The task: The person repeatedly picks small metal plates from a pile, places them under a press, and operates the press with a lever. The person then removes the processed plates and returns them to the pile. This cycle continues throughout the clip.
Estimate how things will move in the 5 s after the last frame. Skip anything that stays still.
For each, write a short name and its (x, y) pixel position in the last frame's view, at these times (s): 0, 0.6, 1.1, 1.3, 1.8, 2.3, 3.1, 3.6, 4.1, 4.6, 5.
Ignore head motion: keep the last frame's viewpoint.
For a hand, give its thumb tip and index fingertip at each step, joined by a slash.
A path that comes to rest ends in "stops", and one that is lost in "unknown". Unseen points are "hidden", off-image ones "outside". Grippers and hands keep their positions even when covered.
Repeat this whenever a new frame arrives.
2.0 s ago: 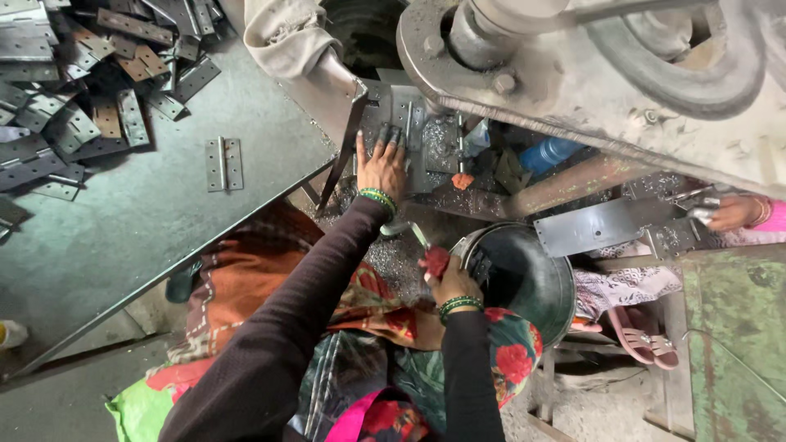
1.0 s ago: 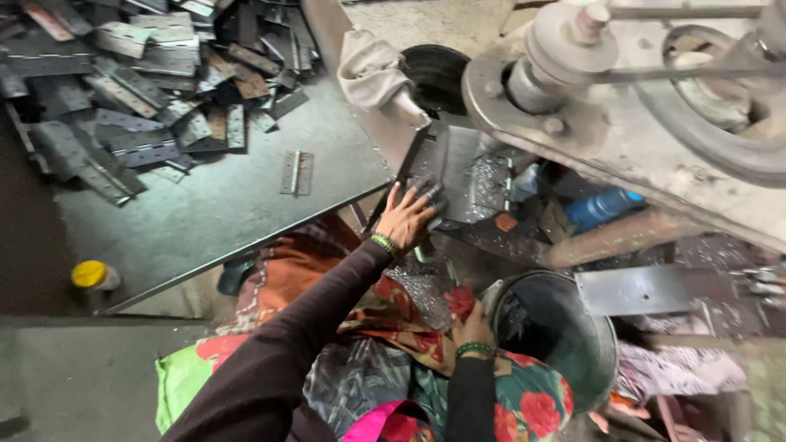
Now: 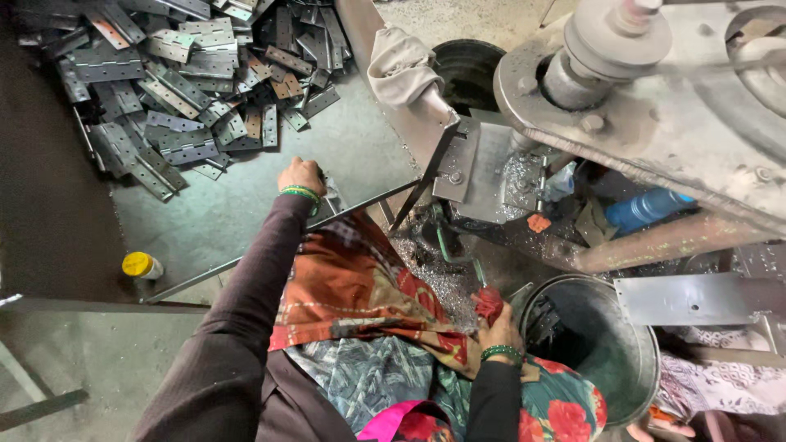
steel hinge plate: (327, 194) (322, 198) (478, 207) (483, 205) (490, 201) (490, 181) (487, 173) (489, 166) (489, 156) (488, 158) (492, 209)
left hand: (322, 183)/(317, 172) (325, 181)/(313, 170) (456, 204)/(445, 198) (465, 223)/(457, 208) (474, 222)/(482, 193) (474, 203)/(479, 193) (474, 198)/(479, 183) (473, 188)/(483, 171) (479, 178)/(487, 158) (497, 172)/(493, 149) (470, 233)/(479, 207)
right hand: (480, 320)/(502, 302) (479, 318)/(502, 301) (486, 313)/(507, 298) (486, 311)/(508, 295) (486, 313)/(510, 298) (488, 310)/(511, 297) (492, 294)/(521, 296) (490, 306)/(521, 297) (485, 300)/(512, 294) (483, 308)/(505, 294) (484, 314)/(516, 294)

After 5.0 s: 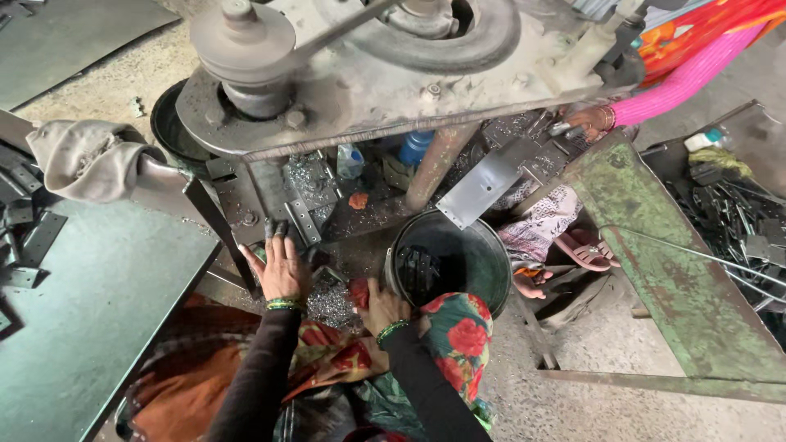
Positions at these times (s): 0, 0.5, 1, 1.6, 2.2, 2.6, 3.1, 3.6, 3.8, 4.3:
steel hinge plate: (300, 222) (277, 200) (285, 214) (276, 211) (277, 208) (275, 199) (273, 195) (272, 187) (267, 186) (261, 170)
left hand: (296, 255)/(287, 228) (284, 205)/(268, 196) (276, 229)/(277, 211) (283, 232)/(270, 207) (278, 237)/(273, 212) (279, 231)/(277, 214) (281, 231)/(277, 213) (275, 218)/(270, 196) (280, 222)/(271, 203) (279, 214)/(271, 197)

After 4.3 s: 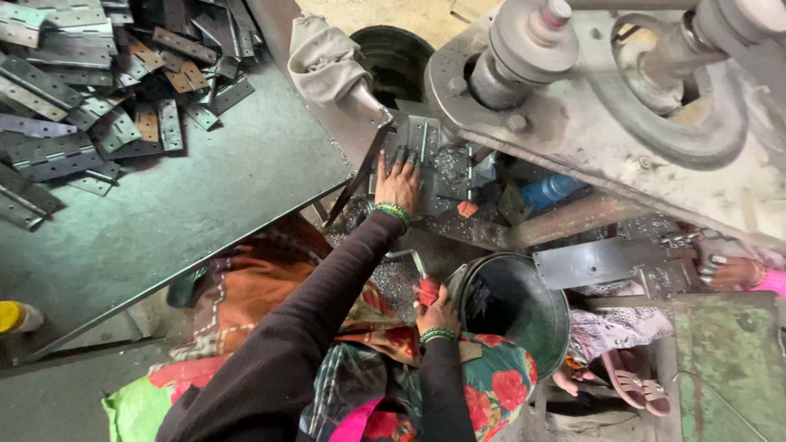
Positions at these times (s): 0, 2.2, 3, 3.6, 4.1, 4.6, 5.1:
steel hinge plate: hidden (25, 217) (164, 201) (164, 201) (164, 201) hidden hidden
bunch of steel hinge plates: hidden hidden hidden (99, 38) (143, 69) (200, 133) (230, 133)
left hand: (414, 183)/(415, 165) (114, 160)/(62, 155) (139, 204)/(106, 190) (113, 64)/(89, 36) (132, 90)/(110, 53) (204, 155)/(190, 124) (130, 214)/(64, 205)
right hand: (415, 303)/(444, 281) (424, 266)/(445, 249) (424, 278)/(445, 262) (439, 305)/(462, 292) (436, 300)/(457, 288) (429, 306)/(449, 293) (423, 304)/(443, 292)

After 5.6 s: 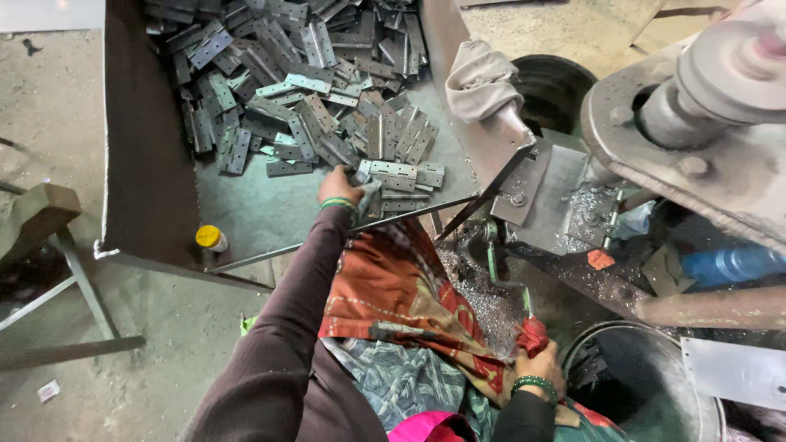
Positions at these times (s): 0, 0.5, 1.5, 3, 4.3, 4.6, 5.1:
metal crank lever with red grip: (517, 286) (515, 287) (541, 284) (518, 292) (537, 287) (528, 297) (540, 290)
steel hinge plate: (367, 196) (399, 189) (545, 211) hidden (551, 220) (549, 218) (542, 240)
left hand: (361, 188)/(347, 168) (398, 186)/(387, 174) (528, 226)/(547, 199) (511, 234)/(540, 212) (529, 242)/(542, 220) (527, 231)/(539, 221) (522, 268)/(527, 234)
right hand: (519, 349)/(547, 345) (517, 348)/(543, 342) (544, 338)/(582, 337) (516, 347)/(540, 343) (542, 340)/(577, 339) (524, 348)/(557, 346) (540, 334)/(580, 333)

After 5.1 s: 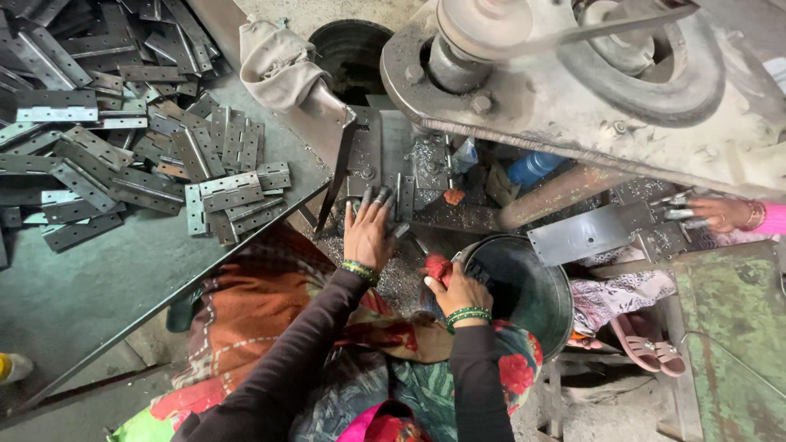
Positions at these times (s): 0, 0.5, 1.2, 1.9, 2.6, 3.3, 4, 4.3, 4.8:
metal crank lever with red grip: (415, 242) (402, 249) (400, 253) (403, 249) (409, 244) (407, 253) (407, 250) (408, 247) (411, 245)
steel hinge plate: (398, 199) (397, 196) (363, 198) (389, 185) (398, 169) (397, 171) (397, 160) (397, 150) (391, 136)
left hand: (391, 230)/(384, 198) (380, 214)/(376, 208) (348, 216)/(348, 204) (381, 200)/(376, 203) (401, 196)/(393, 172) (391, 198)/(391, 179) (391, 183)/(392, 167) (390, 174)/(393, 151) (392, 158)/(394, 142)
right hand: (428, 279)/(457, 263) (413, 293)/(435, 280) (413, 296)/(436, 280) (414, 294)/(435, 280) (423, 286)/(448, 275) (417, 294)/(442, 278) (418, 294)/(440, 272) (420, 289)/(442, 270) (425, 293)/(447, 276)

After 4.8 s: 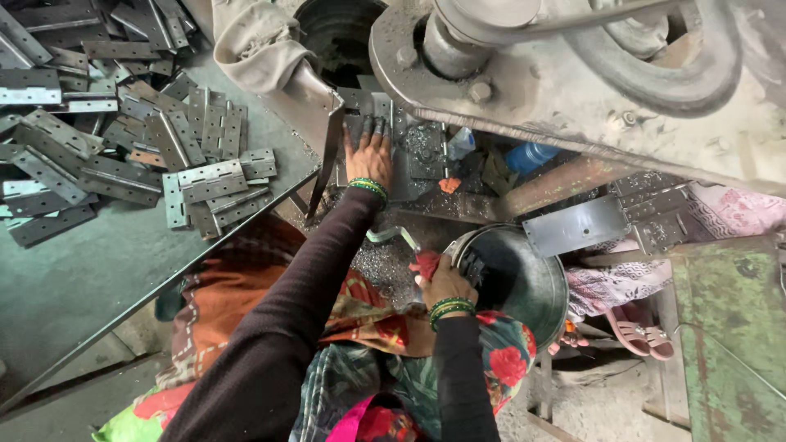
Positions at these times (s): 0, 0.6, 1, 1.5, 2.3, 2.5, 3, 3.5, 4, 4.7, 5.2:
steel hinge plate: (383, 119) (392, 160) (385, 167) (395, 176) (390, 160) (389, 157) (391, 148) (390, 135) (390, 122) hidden hidden
left hand: (384, 143)/(387, 126) (394, 192)/(387, 152) (382, 188)/(394, 171) (400, 194)/(404, 171) (388, 189)/(383, 163) (387, 185)/(384, 160) (384, 172)/(385, 149) (382, 167)/(386, 141) (385, 157)/(388, 134) (355, 202)/(359, 180) (193, 164)/(197, 152)

